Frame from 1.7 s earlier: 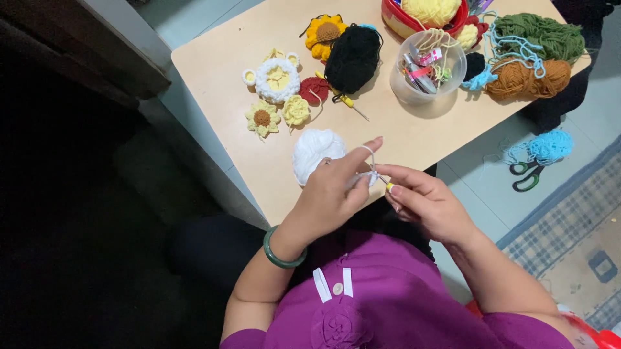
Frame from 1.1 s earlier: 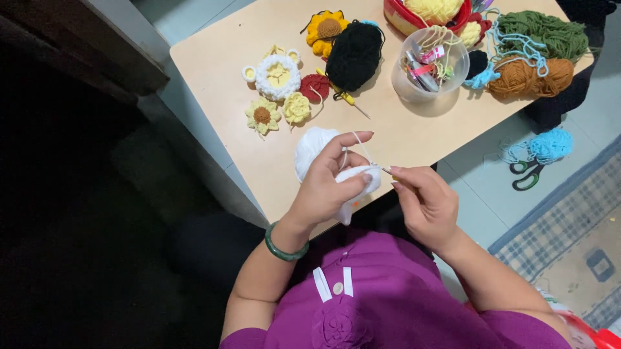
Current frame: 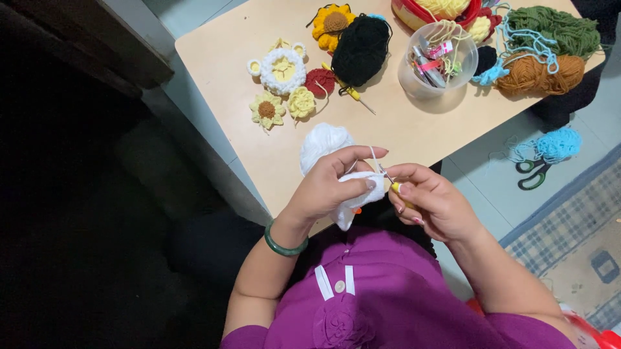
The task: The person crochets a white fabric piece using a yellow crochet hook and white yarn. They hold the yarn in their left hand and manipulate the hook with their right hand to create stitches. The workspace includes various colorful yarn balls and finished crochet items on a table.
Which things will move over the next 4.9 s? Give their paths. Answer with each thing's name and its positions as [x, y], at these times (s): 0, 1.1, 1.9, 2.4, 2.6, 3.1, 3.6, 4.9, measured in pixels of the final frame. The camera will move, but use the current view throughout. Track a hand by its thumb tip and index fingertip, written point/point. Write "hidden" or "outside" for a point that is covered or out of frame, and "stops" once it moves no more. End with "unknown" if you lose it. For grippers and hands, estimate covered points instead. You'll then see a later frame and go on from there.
white crocheted fabric piece: [357, 192] [352, 175] [354, 177] [357, 178] [359, 179] [361, 181] [369, 200] [376, 198]
left hand: [372, 186]/[381, 153] [370, 172]/[369, 168] [368, 170]/[370, 175] [369, 173]/[370, 179] [370, 174]/[370, 178] [375, 170]/[376, 173] [378, 191]/[369, 123] [365, 177]/[371, 125]
right hand: [401, 189]/[385, 171] [400, 188]/[387, 166] [396, 194]/[375, 163] [402, 196]/[380, 169] [401, 193]/[379, 170] [405, 185]/[389, 163] [404, 191]/[394, 161] [403, 182]/[389, 164]

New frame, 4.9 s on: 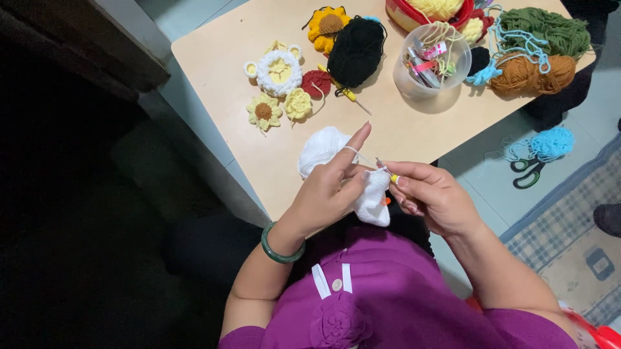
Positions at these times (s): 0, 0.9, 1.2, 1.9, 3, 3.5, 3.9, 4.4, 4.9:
yellow crochet hook: [394, 179] [398, 185] [392, 181] hidden [408, 179] [386, 185] [389, 172] [392, 171] [392, 184]
white crocheted fabric piece: [373, 198] [362, 192] [362, 184] [361, 176] [350, 173] [361, 183] [362, 184] [356, 186] [366, 189]
left hand: [362, 178]/[366, 126] [364, 175]/[369, 149] [367, 176]/[372, 156] [377, 171]/[377, 158] [362, 174]/[355, 124] [371, 183]/[370, 174] [374, 179]/[368, 130] [364, 180]/[368, 140] [376, 187]/[381, 155]
right hand: [399, 182]/[385, 165] [403, 189]/[383, 178] [417, 187]/[384, 176] [405, 184]/[381, 168] [406, 184]/[391, 178] [391, 186]/[373, 168] [389, 177]/[385, 160] [402, 177]/[392, 171] [397, 187]/[382, 169]

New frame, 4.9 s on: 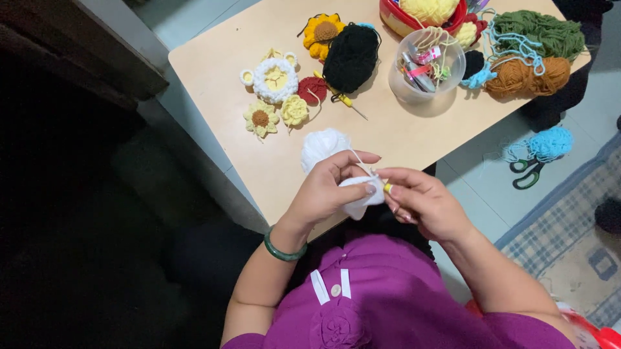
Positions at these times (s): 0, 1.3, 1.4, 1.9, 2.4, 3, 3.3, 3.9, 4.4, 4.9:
yellow crochet hook: [388, 188] [379, 186] [380, 186] [382, 181] [383, 177] [404, 184] [396, 186] [387, 178] [390, 175] [396, 193]
white crocheted fabric piece: [362, 194] [359, 195] [359, 194] [357, 176] [360, 178] [350, 178] [355, 189] [362, 181] [351, 188] [356, 201]
left hand: [372, 192]/[377, 159] [359, 175]/[364, 161] [360, 175]/[364, 160] [367, 173]/[365, 165] [371, 174]/[356, 136] [360, 180]/[354, 133] [364, 177]/[360, 129] [377, 178]/[378, 139] [360, 180]/[364, 140] [368, 192]/[377, 162]
right hand: [393, 191]/[378, 174] [412, 189]/[379, 181] [412, 189]/[379, 181] [398, 186]/[375, 171] [387, 181]/[381, 162] [403, 185]/[376, 171] [402, 191]/[384, 172] [390, 178]/[384, 165] [394, 179]/[389, 174] [400, 196]/[387, 174]

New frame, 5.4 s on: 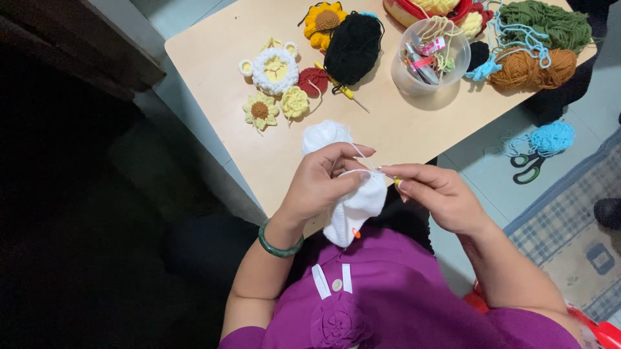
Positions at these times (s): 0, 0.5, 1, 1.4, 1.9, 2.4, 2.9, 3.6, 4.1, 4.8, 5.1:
yellow crochet hook: [398, 182] [392, 179] [386, 175] [404, 177] [389, 179] [385, 168] [398, 185] [397, 187] [390, 180] [382, 170] [405, 178]
white crocheted fabric piece: [356, 204] [359, 194] [358, 175] [351, 191] [361, 179] [353, 184] [347, 196] [353, 206] [357, 198] [355, 197] [354, 185]
left hand: [367, 179]/[371, 151] [364, 176]/[371, 155] [370, 169]/[360, 143] [359, 180]/[356, 135] [373, 175]/[377, 161] [363, 176]/[365, 130] [359, 182]/[371, 153] [362, 181]/[367, 157] [362, 175]/[368, 158] [366, 179]/[362, 136] [358, 173]/[363, 137]
right hand: [402, 185]/[386, 171] [418, 185]/[380, 173] [389, 177]/[381, 154] [404, 182]/[379, 170] [394, 182]/[375, 163] [390, 174]/[382, 166] [406, 186]/[395, 178] [400, 188]/[379, 177] [415, 189]/[381, 176] [391, 180]/[378, 166] [410, 183]/[382, 171]

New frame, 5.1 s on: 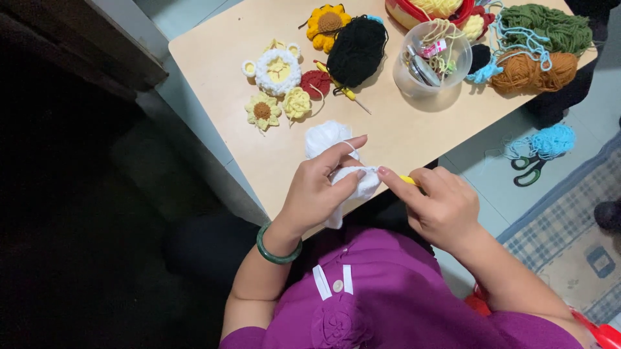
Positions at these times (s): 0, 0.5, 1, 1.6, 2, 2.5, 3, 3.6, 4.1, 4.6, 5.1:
yellow crochet hook: [407, 179] [396, 184] [393, 172] [405, 188] [399, 182] hidden hidden [407, 176] [401, 180] [391, 173] [395, 174]
white crocheted fabric piece: [355, 186] [360, 181] [357, 187] [350, 201] [362, 204] [358, 200] [365, 169] [353, 188] [365, 180] [367, 174] [357, 190]
left hand: [359, 174]/[365, 138] [368, 178]/[375, 146] [365, 178]/[370, 132] [363, 188]/[378, 158] [374, 183]/[378, 151] [368, 178]/[372, 160] [366, 166]/[368, 150] [362, 176]/[360, 130] [376, 178]/[375, 126] [378, 169]/[376, 123] [364, 183]/[372, 131]
right hand: [411, 184]/[383, 172] [399, 187]/[379, 164] [390, 176]/[387, 161] [411, 191]/[398, 180] [404, 186]/[389, 171] [421, 188]/[385, 176] [394, 177]/[376, 159] [402, 181]/[382, 169] [406, 184]/[389, 165] [394, 175]/[393, 158] [399, 177]/[394, 172]

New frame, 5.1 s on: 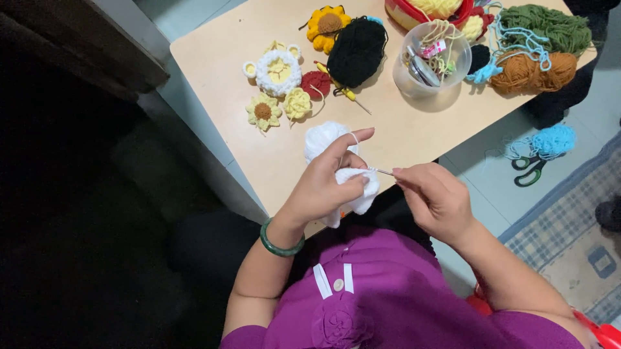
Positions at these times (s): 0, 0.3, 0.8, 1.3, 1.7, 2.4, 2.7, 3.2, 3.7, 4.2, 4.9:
yellow crochet hook: [394, 174] [398, 184] [399, 184] hidden hidden [381, 172] [406, 180] [389, 176] [388, 175] [395, 187] [398, 191]
white crocheted fabric piece: [356, 190] [349, 199] [365, 208] [353, 205] [360, 178] [352, 194] [354, 180] [364, 177] [357, 191] [351, 202] [359, 205]
left hand: [364, 183]/[371, 132] [360, 187]/[376, 150] [370, 184]/[375, 152] [360, 182]/[367, 157] [362, 172]/[364, 150] [367, 180]/[359, 133] [358, 173]/[359, 135] [377, 177]/[381, 155] [361, 184]/[362, 126] [357, 193]/[373, 148] [364, 183]/[367, 147]
right hand: [398, 178]/[393, 172] [410, 183]/[396, 180] [407, 188]/[390, 175] [415, 189]/[380, 179] [402, 182]/[376, 167] [388, 180]/[377, 168] [408, 183]/[379, 171] [392, 176]/[382, 155] [393, 179]/[386, 173] [409, 185]/[394, 181] [400, 192]/[380, 179]

